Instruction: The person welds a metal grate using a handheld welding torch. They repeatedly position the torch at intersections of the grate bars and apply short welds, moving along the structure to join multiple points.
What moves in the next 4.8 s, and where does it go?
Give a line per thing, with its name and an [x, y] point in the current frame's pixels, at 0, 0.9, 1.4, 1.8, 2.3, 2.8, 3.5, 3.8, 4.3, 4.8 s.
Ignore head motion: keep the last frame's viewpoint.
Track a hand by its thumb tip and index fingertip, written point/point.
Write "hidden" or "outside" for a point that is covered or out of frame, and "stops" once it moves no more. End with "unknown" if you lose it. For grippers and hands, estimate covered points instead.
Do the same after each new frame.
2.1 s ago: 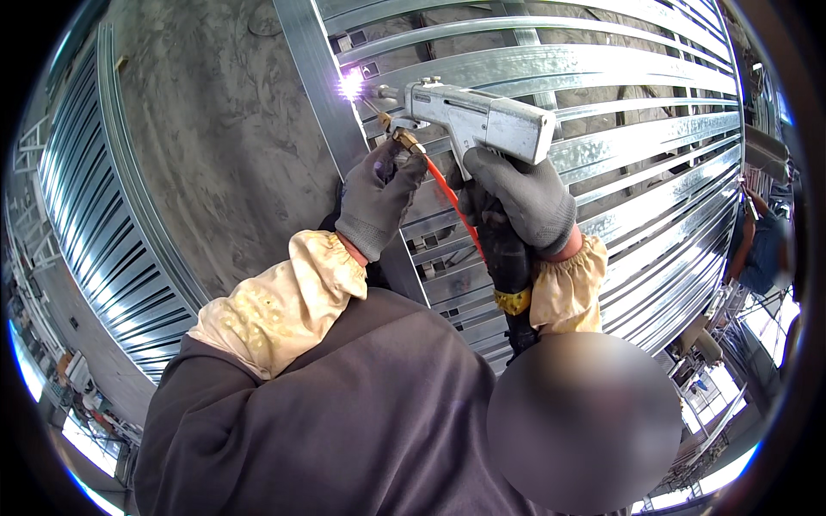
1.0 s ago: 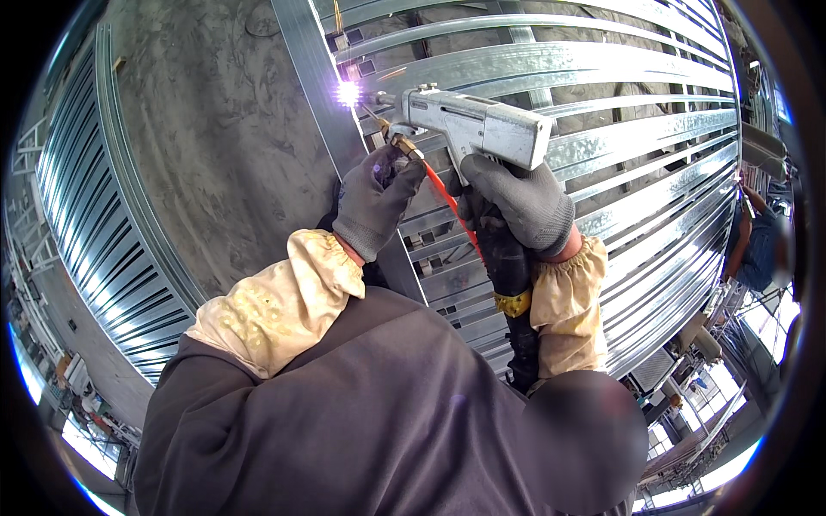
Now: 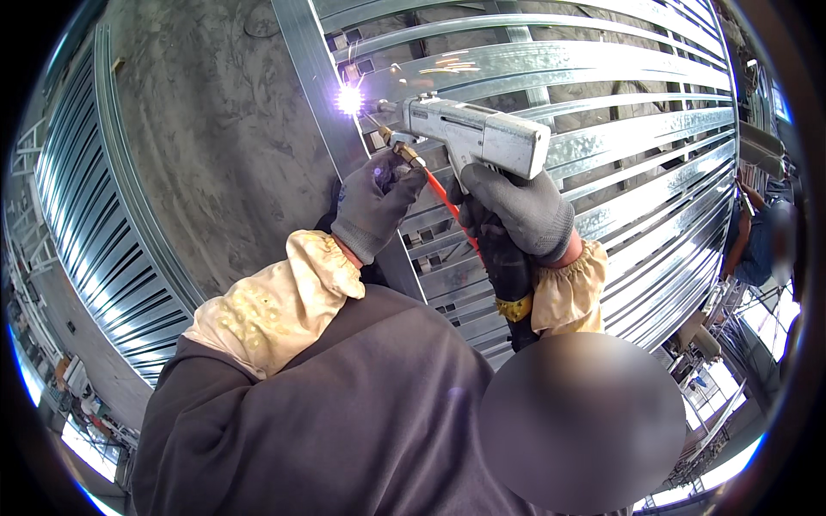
silver handheld welding torch: [470, 137] [475, 141] [467, 126] [465, 125] [462, 121] [460, 119] [461, 119] [462, 120] [461, 124] [458, 128]
left hand: [425, 171]/[416, 170] [424, 174]/[418, 165] [417, 160]/[413, 155] [415, 159]/[413, 153] [412, 154]/[411, 147] [413, 152]/[410, 146] [410, 154]/[409, 141] [411, 155]/[410, 145] stops
right hand: [467, 172]/[459, 178] [470, 179]/[462, 186] [462, 161]/[448, 157] [459, 162]/[448, 159] [455, 156]/[446, 157] [456, 156]/[445, 154] [455, 155]/[447, 155] [457, 157]/[446, 158] [454, 162]/[447, 163] [451, 170]/[443, 165]

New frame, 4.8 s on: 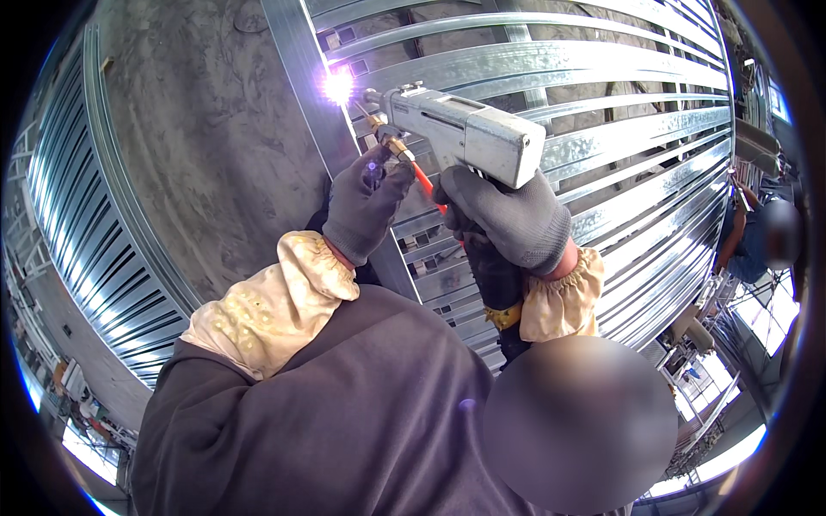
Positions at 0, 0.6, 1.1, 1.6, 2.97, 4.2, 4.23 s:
silver handheld welding torch: [456, 134] [456, 137] [459, 136] [459, 130] [454, 125] [470, 122] [471, 122]
right hand: [449, 182]/[440, 174] [449, 187]/[438, 176] [448, 186]/[439, 176] [451, 174]/[442, 176] [450, 168]/[441, 176] [486, 134]/[459, 148] [487, 133]/[460, 148]

